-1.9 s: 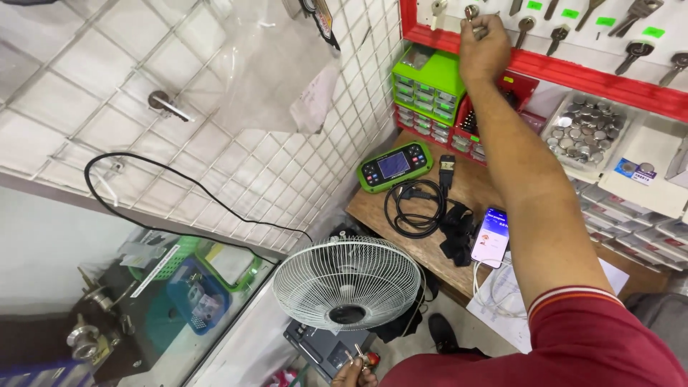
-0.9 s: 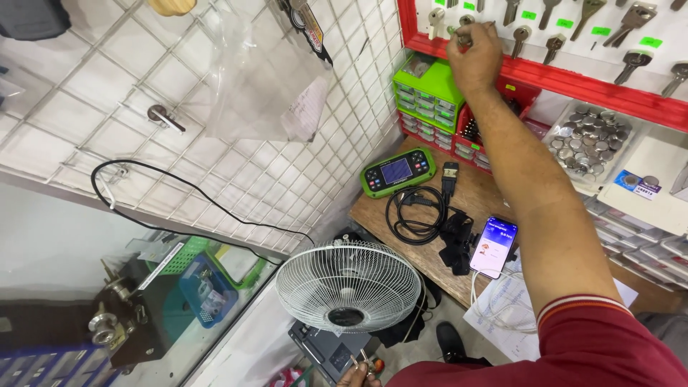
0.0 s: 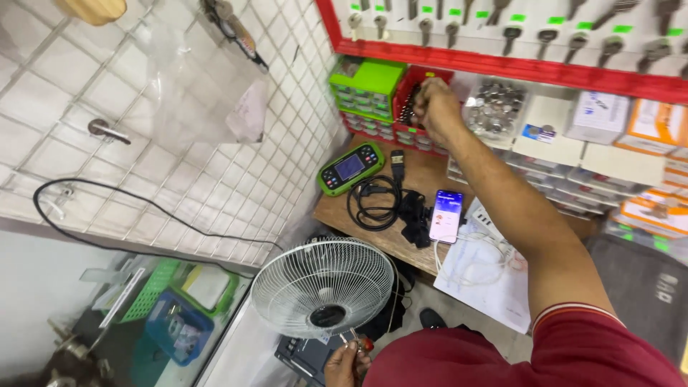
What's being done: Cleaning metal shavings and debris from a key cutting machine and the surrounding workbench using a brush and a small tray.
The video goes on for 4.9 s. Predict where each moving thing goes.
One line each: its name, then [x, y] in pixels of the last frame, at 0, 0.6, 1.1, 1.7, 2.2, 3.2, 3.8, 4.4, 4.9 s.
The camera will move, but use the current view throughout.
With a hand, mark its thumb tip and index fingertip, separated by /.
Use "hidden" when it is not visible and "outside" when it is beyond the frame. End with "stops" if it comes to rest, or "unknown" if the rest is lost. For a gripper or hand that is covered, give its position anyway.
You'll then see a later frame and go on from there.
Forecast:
key bunch with red fob: [359, 344] [353, 340] [358, 335] [371, 330] [379, 328] [383, 324] stops
silver key blank: [416, 99] [595, 87] [606, 95] [619, 106] [618, 103] [637, 130] hidden hidden hidden
left hand: [353, 342]/[359, 342] [347, 337]/[351, 335] [351, 333]/[355, 334] [367, 328]/[371, 329] [375, 325]/[379, 326] [377, 321]/[380, 320] stops
right hand: [428, 96]/[421, 86] [577, 70]/[589, 67] [602, 61]/[603, 63] [661, 69]/[667, 77] outside/[682, 134] [634, 130]/[633, 127] [667, 56]/[674, 58] [657, 55]/[667, 55] [664, 55]/[681, 51]

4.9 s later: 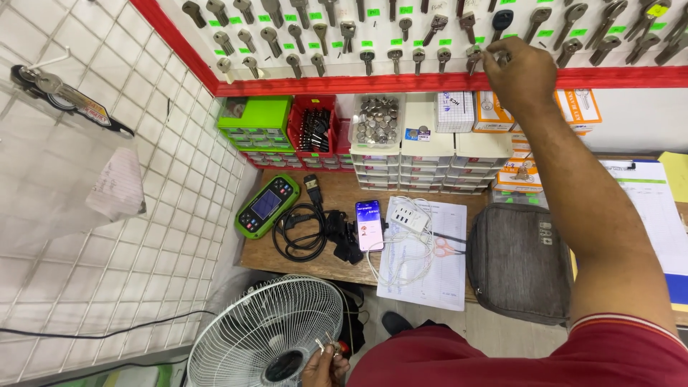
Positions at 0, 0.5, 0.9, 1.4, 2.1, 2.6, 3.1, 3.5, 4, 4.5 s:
key bunch with red fob: [338, 347] [311, 360] outside outside outside hidden hidden hidden outside outside
silver key blank: [502, 58] [401, 319] outside outside outside hidden hidden hidden hidden hidden
left hand: [329, 345]/[334, 342] [310, 366]/[314, 366] outside outside outside unknown
right hand: [484, 54]/[494, 49] [329, 288]/[321, 284] outside outside outside unknown

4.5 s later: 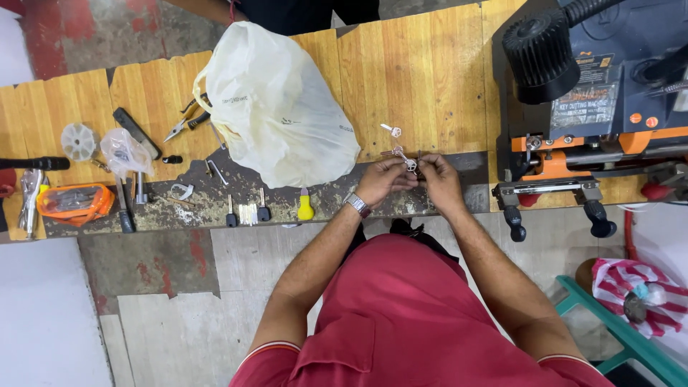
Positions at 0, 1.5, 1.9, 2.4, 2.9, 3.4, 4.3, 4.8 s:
key bunch with red fob: [419, 172] [429, 164] [430, 166] [426, 170] [423, 172] [423, 169] [427, 173] [433, 166]
silver key blank: [407, 161] [422, 134] [430, 131] [419, 138] [414, 140] [417, 141] [414, 145] [420, 134]
silver key blank: [392, 130] [398, 130] [396, 129] [401, 129] [407, 130] [413, 133] [411, 135] [403, 129]
left hand: [406, 166]/[412, 163] [403, 137]/[399, 125] [398, 138]/[396, 126] [382, 132]/[379, 106] [404, 133]/[391, 113] [410, 136]/[407, 118] [408, 134]/[410, 123] [399, 126]/[398, 113]
right hand: [423, 162]/[420, 161] [425, 132]/[427, 138] [424, 135]/[423, 133] [418, 144]/[422, 135] [418, 142]/[418, 137] [421, 139]/[422, 138] [419, 141]/[423, 142] [428, 137]/[427, 137]

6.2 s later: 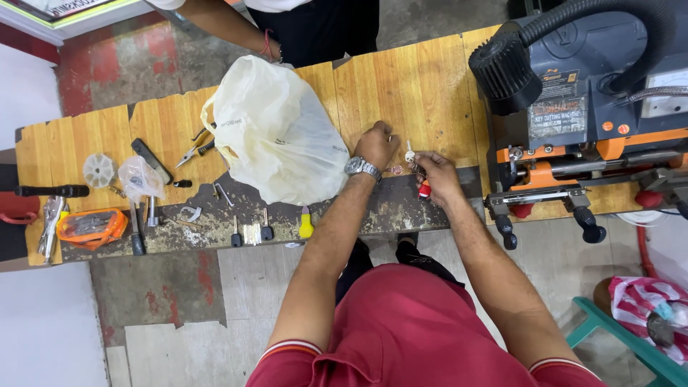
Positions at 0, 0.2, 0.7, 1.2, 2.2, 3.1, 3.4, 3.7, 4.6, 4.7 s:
key bunch with red fob: [424, 183] [425, 182] [427, 183] [427, 187] [419, 198] [424, 186] [424, 187] [424, 188] [413, 173] [413, 172]
silver key blank: [410, 154] [413, 153] [417, 152] [414, 157] [408, 193] [406, 181] [406, 181] [405, 183] [396, 170] [397, 169]
left hand: [401, 139]/[393, 133] [388, 121]/[379, 116] [394, 172]/[400, 152] [413, 165]/[413, 155] [411, 180]/[410, 176] [391, 176]/[397, 175] [390, 177]/[396, 176] [390, 181]/[396, 179] [383, 176]/[379, 168] [384, 176]/[381, 170]
right hand: [418, 156]/[417, 156] [422, 156]/[419, 156] [424, 156]/[422, 156] [422, 161]/[419, 159] [413, 189]/[408, 163] [411, 191]/[412, 171] [411, 190]/[412, 173] [410, 195]/[407, 178] [400, 176]/[400, 164] [401, 177]/[400, 165]

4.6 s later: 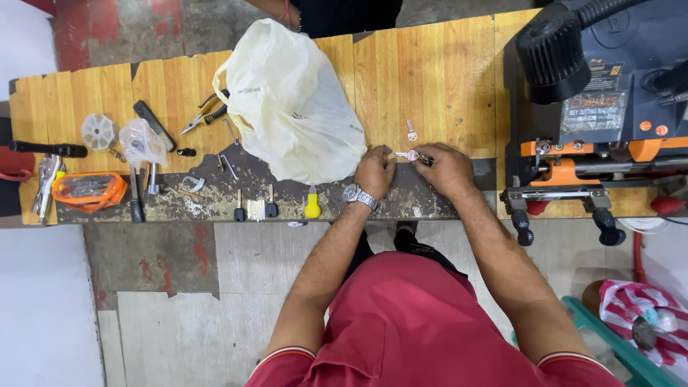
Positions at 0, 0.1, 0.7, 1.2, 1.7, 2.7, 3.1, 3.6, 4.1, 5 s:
key bunch with red fob: [426, 160] [426, 160] [425, 158] [424, 158] [427, 154] [420, 183] [441, 197] [473, 204] [510, 188] [508, 187]
silver key blank: [409, 156] [409, 156] [407, 156] [407, 156] [410, 152] [491, 208] [530, 234] [547, 184] [522, 248] hidden
left hand: [394, 162]/[390, 153] [395, 161]/[392, 156] [396, 159]/[393, 153] [396, 159]/[395, 155] [394, 159]/[394, 154] [418, 162]/[423, 165] [448, 192]/[452, 184] [472, 207]/[478, 196] [498, 194]/[511, 189] [492, 197]/[509, 190]
right hand: [413, 163]/[413, 150] [413, 164]/[414, 152] [414, 163]/[413, 151] [414, 162]/[412, 151] [416, 161]/[416, 148] [429, 195]/[442, 176] [532, 231]/[532, 223] [542, 188]/[539, 183] [529, 233]/[518, 231] [521, 231]/[523, 235]

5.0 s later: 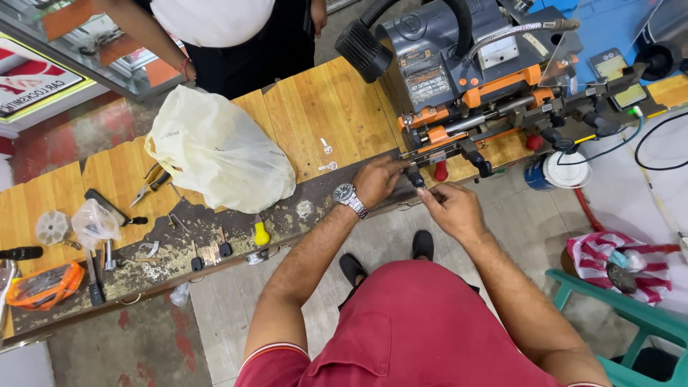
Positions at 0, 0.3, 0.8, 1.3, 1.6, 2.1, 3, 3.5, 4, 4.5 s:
key bunch with red fob: [406, 162] [405, 163] [403, 166] [391, 173] [393, 172] [390, 184] [398, 171] stops
silver key blank: hidden hidden [408, 210] [414, 220] [415, 223] [416, 223] hidden hidden hidden hidden
right hand: [421, 190]/[428, 194] [420, 188]/[429, 199] [426, 188]/[411, 197] [427, 187]/[411, 198] [425, 187]/[411, 198] [423, 188]/[409, 198] [418, 188]/[409, 198] [416, 195]/[414, 204] [420, 189]/[404, 198] [418, 191]/[401, 200]

